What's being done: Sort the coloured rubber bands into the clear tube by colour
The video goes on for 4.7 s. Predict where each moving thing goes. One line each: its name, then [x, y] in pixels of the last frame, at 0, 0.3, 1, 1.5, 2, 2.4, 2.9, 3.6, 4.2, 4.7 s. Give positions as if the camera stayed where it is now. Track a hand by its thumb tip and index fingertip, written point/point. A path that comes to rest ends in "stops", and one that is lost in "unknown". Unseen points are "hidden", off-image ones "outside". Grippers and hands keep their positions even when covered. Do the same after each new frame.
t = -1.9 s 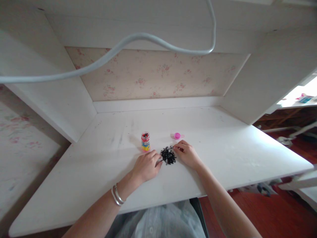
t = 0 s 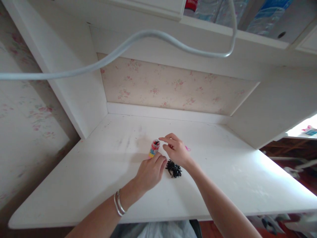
black rubber band: hidden hidden [162, 151] [157, 142] [157, 142] [158, 142] [158, 142] hidden hidden hidden
black rubber band: hidden hidden hidden hidden hidden hidden [182, 164] [158, 142] [158, 142] hidden
left hand: [166, 162]/[166, 162] [165, 162]/[164, 161] [157, 153]/[159, 151] [154, 143]/[155, 142] [155, 143]/[156, 143] [155, 144]/[156, 144] [154, 144]/[156, 143] [173, 177]/[170, 172] [170, 175]/[168, 177] [169, 175]/[168, 177]
right hand: [166, 144]/[158, 140] [165, 149]/[156, 143] [168, 145]/[158, 142] [180, 152]/[171, 148] [181, 165]/[177, 163] [183, 163]/[180, 164] [187, 162]/[184, 164] [162, 139]/[160, 141] [164, 143]/[159, 142] [163, 150]/[155, 145]

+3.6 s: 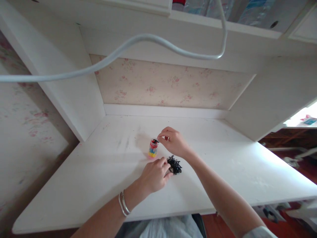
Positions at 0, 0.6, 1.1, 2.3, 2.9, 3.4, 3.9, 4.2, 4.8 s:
left hand: [172, 174]/[170, 169] [169, 173]/[167, 174] [169, 173]/[168, 174] [169, 172]/[167, 174] [169, 169]/[168, 170] [173, 171]/[173, 172] [173, 171]/[173, 173] [170, 167]/[170, 167] [166, 158]/[168, 157]
right hand: [160, 137]/[157, 140] [161, 142]/[157, 141] [162, 148]/[153, 143] [162, 148]/[153, 140] [178, 149]/[173, 146] [183, 162]/[179, 163] [186, 157]/[184, 162] [187, 156]/[183, 160] [186, 156]/[183, 158]

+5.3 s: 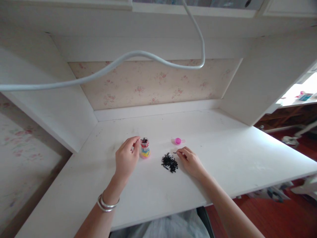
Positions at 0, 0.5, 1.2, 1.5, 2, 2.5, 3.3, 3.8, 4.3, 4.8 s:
black rubber band: [175, 153] [175, 153] [174, 154] [175, 153] [166, 144] [142, 137] [143, 140] hidden hidden hidden
left hand: [139, 142]/[140, 139] [139, 143]/[141, 139] [140, 147]/[146, 140] [140, 145]/[144, 140] [136, 145]/[139, 141] [143, 150]/[139, 140] [145, 150]/[141, 140] [144, 149]/[140, 140] [159, 162]/[161, 160] [162, 163]/[163, 165]
right hand: [179, 152]/[176, 154] [178, 153]/[176, 154] [178, 153]/[176, 154] [178, 153]/[176, 154] [171, 146]/[168, 146] [145, 137]/[144, 139] [151, 141]/[142, 141] [166, 147]/[161, 147] [170, 154]/[167, 156] [172, 154]/[170, 156]

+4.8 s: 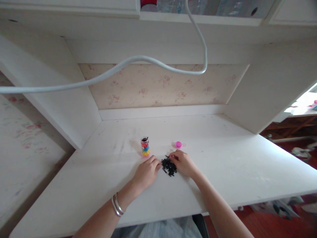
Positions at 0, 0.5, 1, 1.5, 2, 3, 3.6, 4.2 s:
black rubber band: hidden [153, 150] [145, 138] [144, 140] hidden hidden hidden hidden
black rubber band: hidden hidden hidden hidden hidden [172, 158] [154, 142] [142, 139]
left hand: [160, 165]/[161, 167] [149, 152]/[151, 150] [142, 138]/[143, 138] [140, 145]/[143, 144] [164, 174]/[165, 170] [162, 169]/[162, 170] [158, 168]/[159, 170] [155, 164]/[158, 165]
right hand: [171, 157]/[169, 159] [172, 155]/[170, 158] [173, 154]/[170, 157] [172, 156]/[169, 157] [175, 157]/[173, 159] [175, 157]/[175, 160] [157, 141]/[156, 143] [145, 137]/[144, 138]

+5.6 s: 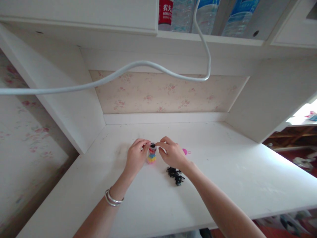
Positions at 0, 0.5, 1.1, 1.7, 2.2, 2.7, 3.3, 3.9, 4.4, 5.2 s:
black rubber band: hidden hidden hidden hidden [180, 169] [170, 152] [151, 145] hidden hidden hidden
left hand: [149, 143]/[151, 144] [152, 143]/[154, 144] [151, 142]/[152, 144] [151, 142]/[152, 143] [156, 162]/[159, 162] [180, 185]/[179, 182] [174, 181]/[177, 182] [170, 178]/[175, 177] [166, 174]/[170, 171] [165, 177]/[167, 179]
right hand: [162, 148]/[154, 145] [170, 151]/[164, 150] [177, 159]/[173, 159] [184, 170]/[180, 172] [182, 167]/[181, 171] [173, 153]/[172, 156] [154, 144]/[152, 147] [161, 144]/[156, 145] [181, 163]/[177, 163] [184, 167]/[182, 171]

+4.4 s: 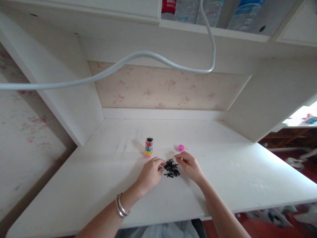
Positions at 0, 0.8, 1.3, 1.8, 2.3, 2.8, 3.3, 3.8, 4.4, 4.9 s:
black rubber band: hidden [164, 171] [165, 169] [151, 139] hidden hidden hidden hidden hidden hidden
black rubber band: hidden hidden [177, 159] [177, 160] [176, 158] [151, 138] [149, 138] hidden hidden hidden
black rubber band: hidden hidden hidden hidden hidden hidden hidden hidden [163, 167] [161, 159]
left hand: [162, 168]/[167, 165] [161, 170]/[163, 172] [162, 168]/[162, 172] [148, 138]/[149, 139] [142, 136]/[143, 136] [139, 151]/[141, 154] [138, 153]/[142, 154] [142, 157]/[146, 156] [162, 169]/[162, 168] [158, 159]/[159, 161]
right hand: [177, 157]/[174, 158] [180, 162]/[178, 166] [181, 159]/[179, 164] [181, 160]/[178, 164] [180, 159]/[178, 162] [154, 136]/[152, 138] [150, 136]/[148, 138] [169, 143]/[166, 146] [177, 158]/[173, 157] [175, 159]/[173, 161]

